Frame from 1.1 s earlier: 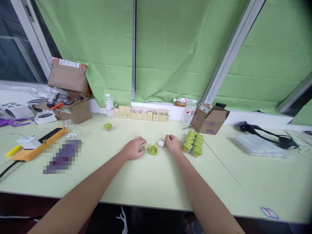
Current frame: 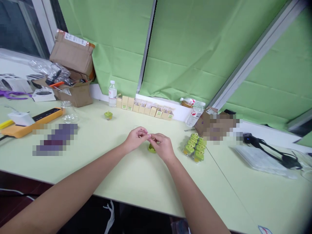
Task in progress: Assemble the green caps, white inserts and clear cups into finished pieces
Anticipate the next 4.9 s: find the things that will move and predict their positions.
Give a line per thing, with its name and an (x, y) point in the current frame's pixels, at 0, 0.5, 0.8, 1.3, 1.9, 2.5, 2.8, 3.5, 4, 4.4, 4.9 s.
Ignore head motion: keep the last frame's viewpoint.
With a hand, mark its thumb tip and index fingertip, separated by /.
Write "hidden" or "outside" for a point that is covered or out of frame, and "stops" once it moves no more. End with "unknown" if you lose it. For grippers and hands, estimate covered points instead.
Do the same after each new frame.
green cap: (152, 149) (154, 147) (147, 137) (148, 139) (147, 140) (150, 135) (152, 138) (152, 136) (151, 136) (152, 136) (147, 140)
small green ring handle: (152, 136) (159, 134) (154, 137) hidden hidden hidden hidden hidden hidden hidden hidden
left hand: (150, 135)/(147, 134) (152, 152)/(155, 146) (147, 142)/(149, 135) (147, 143)/(153, 137) (146, 143)/(153, 139) (149, 139)/(154, 132) (149, 140)/(156, 134) (149, 137)/(148, 138) (148, 137)/(147, 138) (147, 140)/(150, 134) (151, 146)/(154, 132)
right hand: (150, 138)/(147, 136) (160, 135)/(158, 134) (155, 138)/(153, 136) (153, 140)/(149, 141) (151, 140)/(147, 142) (151, 135)/(151, 134) (152, 135)/(152, 137) (151, 135)/(153, 138) (151, 136)/(151, 139) (152, 135)/(152, 138) (148, 139)/(149, 143)

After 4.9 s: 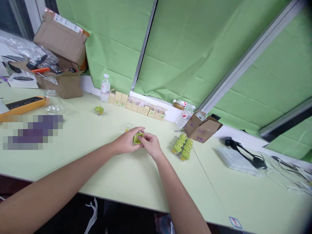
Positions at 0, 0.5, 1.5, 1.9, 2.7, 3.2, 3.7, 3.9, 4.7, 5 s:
white insert: hidden hidden (145, 136) (148, 137) (138, 138) (135, 138) stops
left hand: (141, 144)/(145, 129) (141, 139)/(141, 133) (139, 139)/(140, 132) (139, 139)/(140, 132) (137, 141)/(138, 138) (136, 142)/(137, 139) (135, 142)/(139, 135) (135, 141)/(139, 135) (134, 143)/(137, 138) (134, 142)/(137, 137)
right hand: (139, 137)/(139, 140) (152, 139)/(153, 134) (145, 137)/(146, 134) (147, 135)/(146, 131) (136, 140)/(137, 135) (134, 141)/(133, 132) (137, 143)/(134, 133) (138, 142)/(134, 135) (137, 143)/(132, 136) (137, 143)/(132, 137)

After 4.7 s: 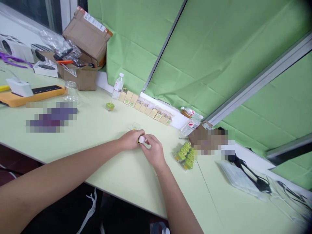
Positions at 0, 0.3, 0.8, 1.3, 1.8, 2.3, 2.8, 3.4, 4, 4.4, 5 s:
green cap: (139, 139) (139, 139) (141, 137) (140, 136) (141, 135) (141, 137) (141, 138) (142, 137) (142, 137) (147, 138) (149, 135)
left hand: (140, 143)/(144, 139) (140, 143)/(144, 139) (141, 141)/(144, 137) (141, 142)/(144, 137) (145, 140)/(147, 135) (146, 140)/(147, 135) (146, 141)/(147, 136) (147, 141)/(147, 136) (151, 143)/(150, 134) (153, 146)/(153, 134) (152, 138)/(152, 127)
right hand: (144, 144)/(141, 137) (144, 144)/(140, 137) (144, 143)/(144, 134) (144, 143)/(143, 134) (141, 141)/(144, 133) (148, 137)/(151, 132) (146, 138)/(148, 134) (148, 137)/(147, 136) (147, 138)/(143, 141) (147, 138)/(144, 137) (154, 134)/(150, 136)

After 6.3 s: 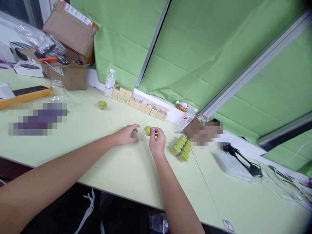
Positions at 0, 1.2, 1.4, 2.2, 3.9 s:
green cap: (147, 131) (139, 137) (139, 137) (140, 138) (168, 151)
clear cup with yellow spot: (138, 134) (137, 140) (136, 140) (137, 140) (171, 142)
left hand: (139, 140)/(140, 128) (141, 144)/(143, 134) stops
right hand: (154, 129)/(151, 130) (144, 134)/(139, 133) (144, 135)/(139, 133) (144, 135)/(141, 135) unknown

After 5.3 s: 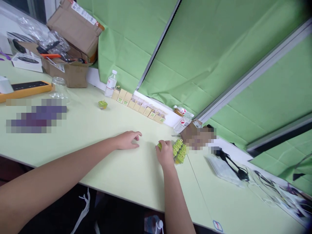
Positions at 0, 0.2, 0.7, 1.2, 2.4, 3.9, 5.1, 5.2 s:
green cap: (160, 146) (164, 145) (171, 141) stops
green cap with white insert: (103, 104) (103, 104) (103, 104) (103, 104) (103, 104) (142, 133) (133, 127) (133, 127)
clear cup with yellow spot: (102, 107) (102, 107) (102, 107) (102, 107) (102, 107) (144, 141) stops
left hand: (138, 146)/(142, 137) (138, 146)/(142, 138) (138, 146)/(141, 139) (138, 146)/(141, 140) (133, 130)/(134, 125) (145, 132)/(147, 131) (137, 125)/(138, 126) (137, 125)/(139, 126)
right hand: (159, 147)/(159, 142) (162, 146)/(158, 142) (156, 145)/(159, 139) (155, 140)/(159, 137) (157, 138)/(160, 136) (140, 143)/(142, 138) (183, 142)/(182, 142) (183, 142)/(183, 141)

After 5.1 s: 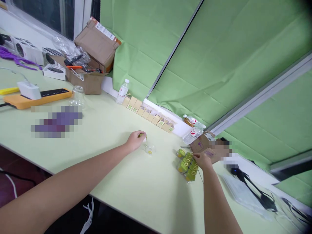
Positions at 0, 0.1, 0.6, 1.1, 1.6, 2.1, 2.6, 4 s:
right hand: (194, 156)/(193, 155) (193, 155)/(193, 154) (193, 153)/(192, 154) (186, 145)/(185, 146) (171, 139)/(171, 140) (176, 149)/(176, 151) (174, 150)/(173, 152) (162, 156)/(161, 151)

